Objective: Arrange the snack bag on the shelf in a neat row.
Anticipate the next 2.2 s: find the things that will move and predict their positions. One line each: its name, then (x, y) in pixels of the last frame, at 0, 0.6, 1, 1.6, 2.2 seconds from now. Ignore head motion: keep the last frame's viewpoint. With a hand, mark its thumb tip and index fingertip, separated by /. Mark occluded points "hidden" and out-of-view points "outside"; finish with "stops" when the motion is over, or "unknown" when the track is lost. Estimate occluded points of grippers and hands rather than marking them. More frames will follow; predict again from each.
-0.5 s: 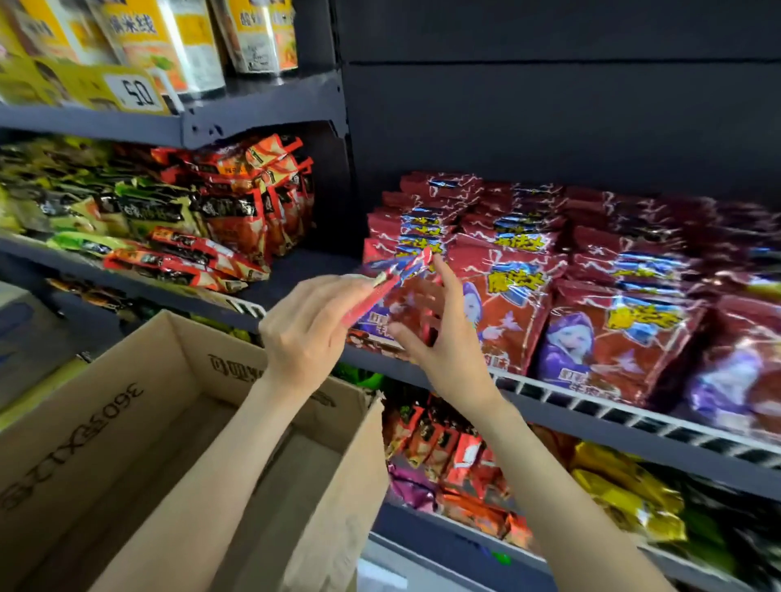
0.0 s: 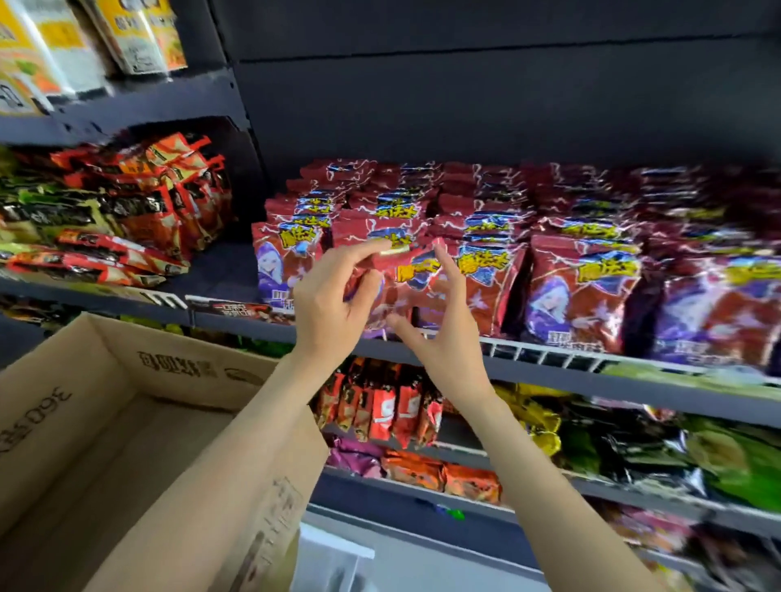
dark red snack bag with purple wizard: (398, 289) (727, 314) (753, 306) (729, 312) (718, 308)
left hand: (377, 257)/(381, 234) (717, 278)/(707, 230) (706, 346)/(741, 248) (700, 349)/(728, 284) (683, 342)/(711, 262)
right hand: (389, 311)/(437, 245) (699, 344)/(770, 272) (732, 339)/outside (716, 343)/(751, 290) (713, 331)/(738, 282)

